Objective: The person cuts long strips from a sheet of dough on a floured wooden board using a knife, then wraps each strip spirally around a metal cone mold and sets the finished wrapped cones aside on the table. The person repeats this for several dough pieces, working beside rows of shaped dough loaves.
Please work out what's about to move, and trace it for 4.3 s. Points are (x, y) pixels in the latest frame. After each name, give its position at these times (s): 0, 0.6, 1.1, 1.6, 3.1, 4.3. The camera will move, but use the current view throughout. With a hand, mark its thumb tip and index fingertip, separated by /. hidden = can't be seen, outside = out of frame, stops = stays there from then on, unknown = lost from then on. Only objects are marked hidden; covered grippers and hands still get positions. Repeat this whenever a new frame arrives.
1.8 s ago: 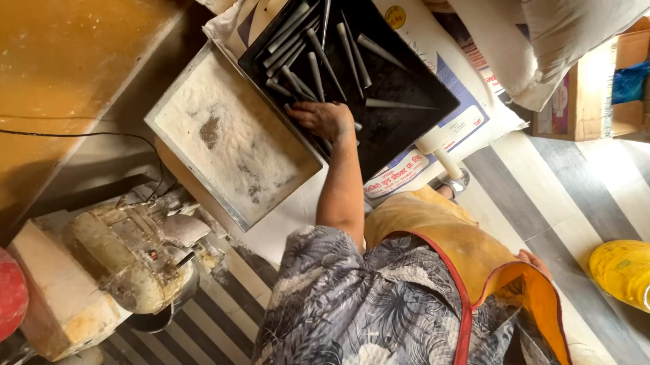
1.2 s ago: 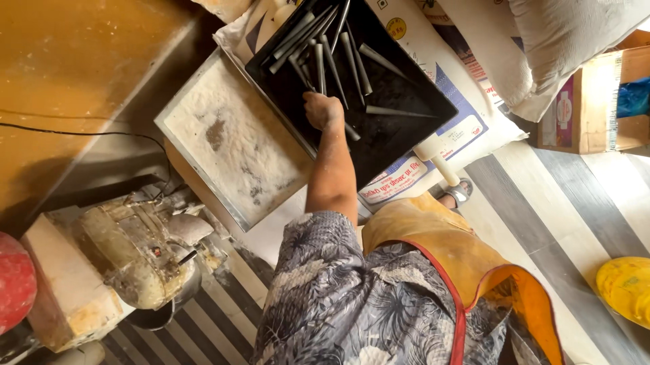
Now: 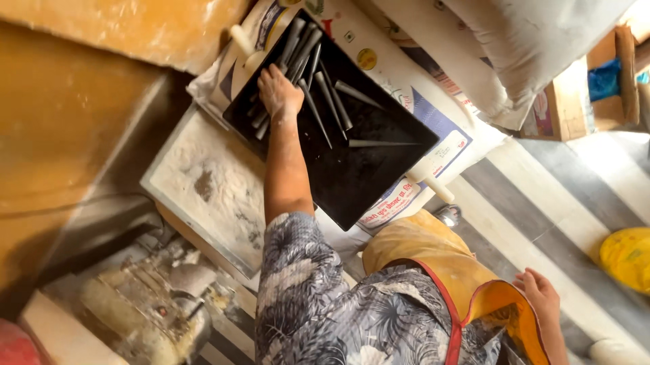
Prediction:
bunch of metal cone molds: (284, 76) (329, 88) (338, 128) (418, 136) outside outside
left hand: (296, 86)/(271, 63) (330, 96)/(316, 81) (343, 134)/(329, 117) (419, 141)/(418, 116) outside outside
right hand: (528, 271)/(524, 268) (523, 311)/(520, 311) (510, 351)/(509, 350) (502, 307)/(503, 309) outside outside

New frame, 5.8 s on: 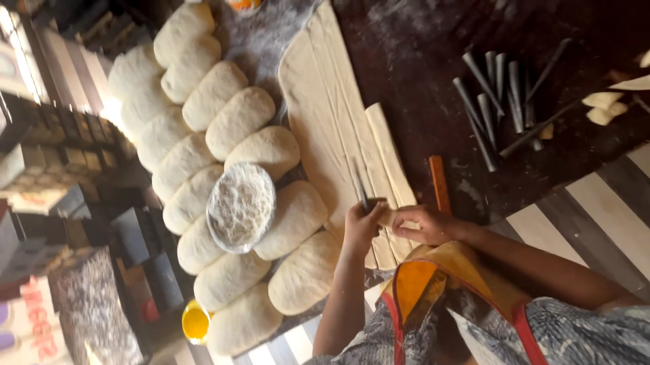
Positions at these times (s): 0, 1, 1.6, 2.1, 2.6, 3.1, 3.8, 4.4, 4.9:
metal cone mold: (361, 189) (405, 197) (400, 210) (408, 208) (413, 206) (415, 196) (409, 189) (409, 181) (406, 178)
long dough strip: (388, 167) (390, 164) (388, 153) (390, 162) (392, 163) (398, 163) (398, 176) (401, 175) (396, 174)
left hand: (383, 203)/(386, 201) (391, 214)/(392, 202) (393, 221)/(405, 215) (394, 224)/(403, 219) (395, 218)/(405, 214) (390, 212)/(395, 211) (381, 207)/(387, 201) (377, 204)/(383, 203) (374, 201)/(382, 199)
right hand: (397, 234)/(395, 232) (416, 190)/(406, 184) (420, 179)/(408, 170) (420, 188)/(408, 184) (425, 187)/(411, 177) (422, 190)/(411, 184) (406, 198)/(397, 190) (400, 195)/(394, 187) (393, 197)/(388, 190)

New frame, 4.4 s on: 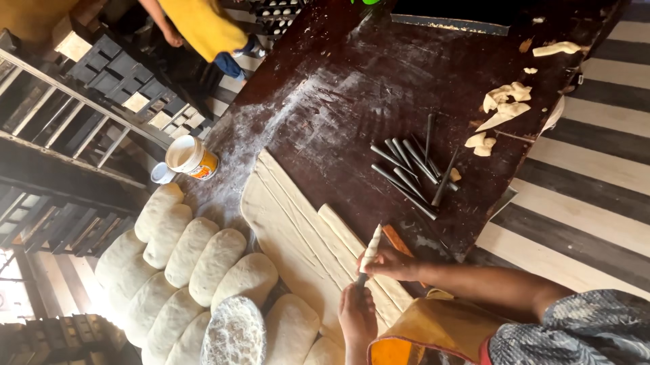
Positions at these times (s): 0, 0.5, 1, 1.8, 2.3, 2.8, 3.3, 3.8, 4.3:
metal cone mold: (369, 254) (365, 253) (359, 247) (355, 245) (354, 240) (349, 242) (346, 238) (347, 241) (349, 259)
long dough strip: (371, 249) (366, 250) (360, 244) (356, 243) (354, 240) (349, 242) (346, 238) (347, 241) (349, 259)
left hand: (349, 286)/(355, 283) (346, 285)/(352, 280) (344, 279)/(347, 277) (341, 279)/(342, 279) (336, 270)/(334, 269) (340, 273)/(337, 271) (341, 275)/(338, 275) (342, 275)/(341, 275) (359, 263)/(342, 259)
right hand: (365, 270)/(358, 265) (359, 275)/(353, 270) (356, 271)/(350, 263) (355, 270)/(347, 261) (351, 267)/(341, 254) (348, 270)/(337, 259) (352, 267)/(342, 258) (354, 270)/(348, 267) (366, 283)/(365, 276)

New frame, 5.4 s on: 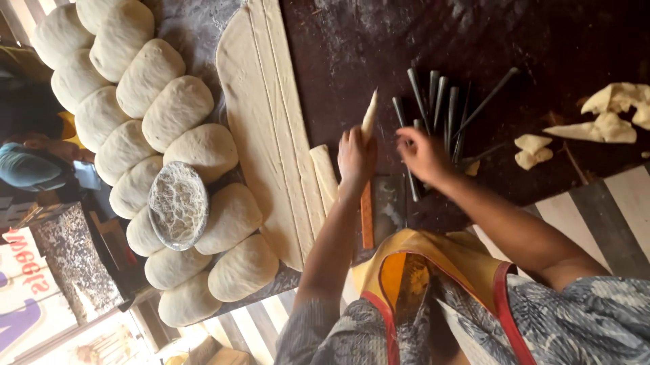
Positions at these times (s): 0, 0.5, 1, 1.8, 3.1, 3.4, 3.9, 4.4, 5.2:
metal cone mold: hidden (418, 97) (299, 208) (308, 233) (334, 230) (337, 229) (340, 224) (350, 217) (344, 219)
long dough strip: (327, 180) (327, 180) (327, 180) (347, 188) (338, 210) (337, 215) (343, 209) (351, 206) (345, 209)
left hand: (372, 140)/(361, 127) (371, 143)/(349, 124) (304, 232)/(299, 224) (308, 256)/(304, 245) (321, 256)/(333, 251) (330, 255)/(333, 239) (328, 253)/(325, 237) (335, 244)/(336, 228) (317, 238)/(328, 231)
right hand: (400, 150)/(400, 133) (423, 117)/(427, 94) (340, 190)/(341, 187) (352, 188)/(349, 178) (346, 206)/(336, 200) (351, 206)/(342, 203) (350, 215)/(339, 205) (349, 222)/(343, 217) (345, 227)/(337, 217)

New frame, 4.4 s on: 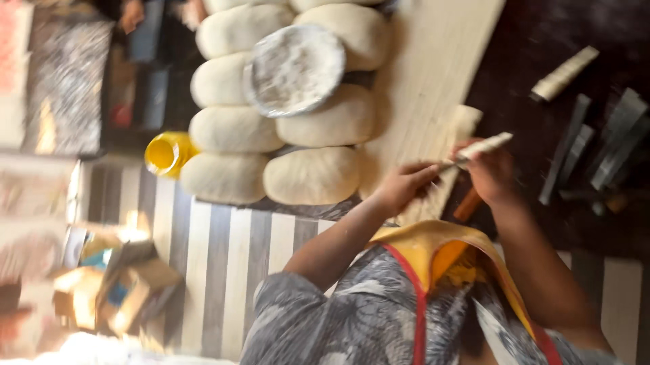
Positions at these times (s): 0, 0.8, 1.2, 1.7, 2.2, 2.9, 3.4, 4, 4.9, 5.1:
metal cone mold: (472, 152) (471, 148) (479, 145) (480, 147) (491, 145) (492, 144) (497, 136) (494, 133) (458, 125) (455, 154)
long dough strip: (472, 145) (471, 143) (482, 142) (483, 146) (492, 144) (496, 143) (499, 136) (493, 133) (458, 125) (455, 154)
left hand: (434, 172)/(438, 161) (423, 156)/(433, 157) (430, 159)/(434, 153) (422, 149)/(430, 151) (432, 152)/(435, 152) (436, 150)/(439, 146) (438, 148)/(438, 145) (441, 155)/(437, 150) (448, 169)/(440, 143) (440, 172)/(443, 153)
right hand: (476, 154)/(465, 148) (471, 155)/(462, 145) (466, 154)/(461, 141) (458, 153)/(456, 138) (460, 159)/(458, 140) (455, 159)/(455, 137) (455, 159)/(453, 138) (459, 159)/(455, 139) (438, 174)/(441, 165) (430, 180)/(433, 168)

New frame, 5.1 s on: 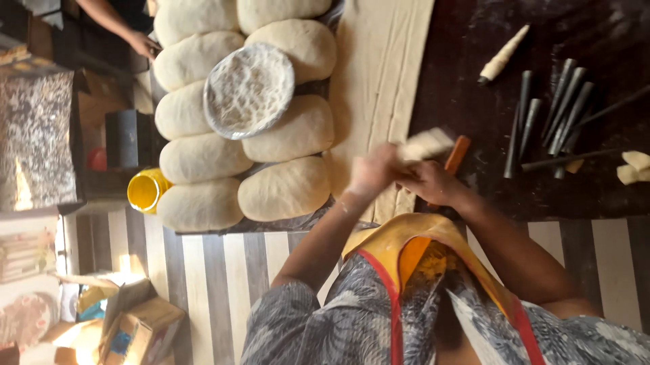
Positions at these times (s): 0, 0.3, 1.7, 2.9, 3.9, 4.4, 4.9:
metal cone mold: (418, 149) (430, 132) (518, 42) stops
metal cone mold: hidden hidden (482, 146) (376, 138) (422, 154) (425, 174) (437, 154)
long dough strip: (418, 149) (430, 132) (518, 42) stops
long dough strip: hidden (402, 187) (402, 187) (412, 155) (430, 177) (434, 164) (439, 160)
left hand: (408, 169)/(407, 150) (412, 155)/(408, 140) (436, 146)/(450, 146) (378, 160)/(378, 152) (402, 166)/(405, 155) (407, 174)/(416, 177) (416, 175)/(416, 158)
right hand: (401, 178)/(401, 165) (404, 167)/(408, 145) (489, 128)/(514, 80) (420, 136)/(423, 113) (437, 158)/(428, 146) (451, 148)/(444, 135) (463, 139)/(452, 133)

